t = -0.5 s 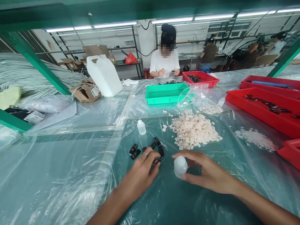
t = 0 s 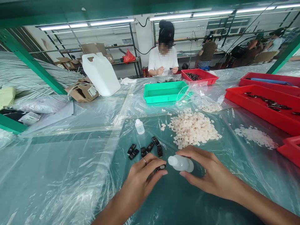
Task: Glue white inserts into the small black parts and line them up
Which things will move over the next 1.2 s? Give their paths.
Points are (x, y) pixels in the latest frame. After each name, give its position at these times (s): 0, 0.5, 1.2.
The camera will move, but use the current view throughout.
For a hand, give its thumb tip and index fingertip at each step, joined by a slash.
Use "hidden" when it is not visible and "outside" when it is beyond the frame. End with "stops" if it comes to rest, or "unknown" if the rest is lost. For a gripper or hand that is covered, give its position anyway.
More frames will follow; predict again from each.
translucent glue squeeze bottle: (183, 164) (186, 169) (196, 181)
small black plastic part: (160, 167) (160, 163) (166, 162)
left hand: (162, 168)/(168, 163) (161, 170)/(167, 161) (164, 175)/(167, 169)
right hand: (183, 171)/(176, 158) (191, 175)/(183, 160) (201, 191)/(190, 169)

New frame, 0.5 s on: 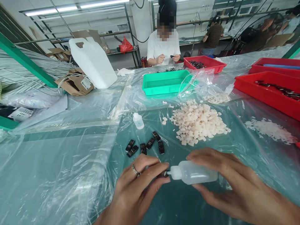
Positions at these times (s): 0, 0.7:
translucent glue squeeze bottle: (195, 173) (207, 187)
small black plastic part: (163, 174) (171, 171)
left hand: (163, 174)/(171, 164) (167, 180)/(170, 173)
right hand: (201, 180)/(191, 163) (212, 198)/(200, 174)

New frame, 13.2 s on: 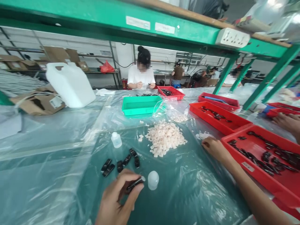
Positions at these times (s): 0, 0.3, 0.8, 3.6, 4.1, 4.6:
small black plastic part: hidden (135, 195) (136, 200) (135, 203) (132, 206) (129, 200)
small white insert: hidden (144, 189) (145, 192) hidden (141, 199) (137, 193)
right hand: (198, 141)/(201, 144) (170, 181)/(167, 181) (152, 194)/(145, 195) unknown

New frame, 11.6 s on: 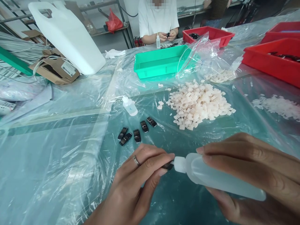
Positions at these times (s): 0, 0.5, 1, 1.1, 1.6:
left hand: (163, 166)/(180, 158) (161, 166)/(179, 158) (160, 166)/(180, 161) (161, 167)/(178, 159) (160, 169)/(175, 164)
right hand: (218, 193)/(209, 161) (214, 179)/(204, 163) (214, 177)/(203, 164) (214, 178)/(203, 163) (218, 182)/(204, 165)

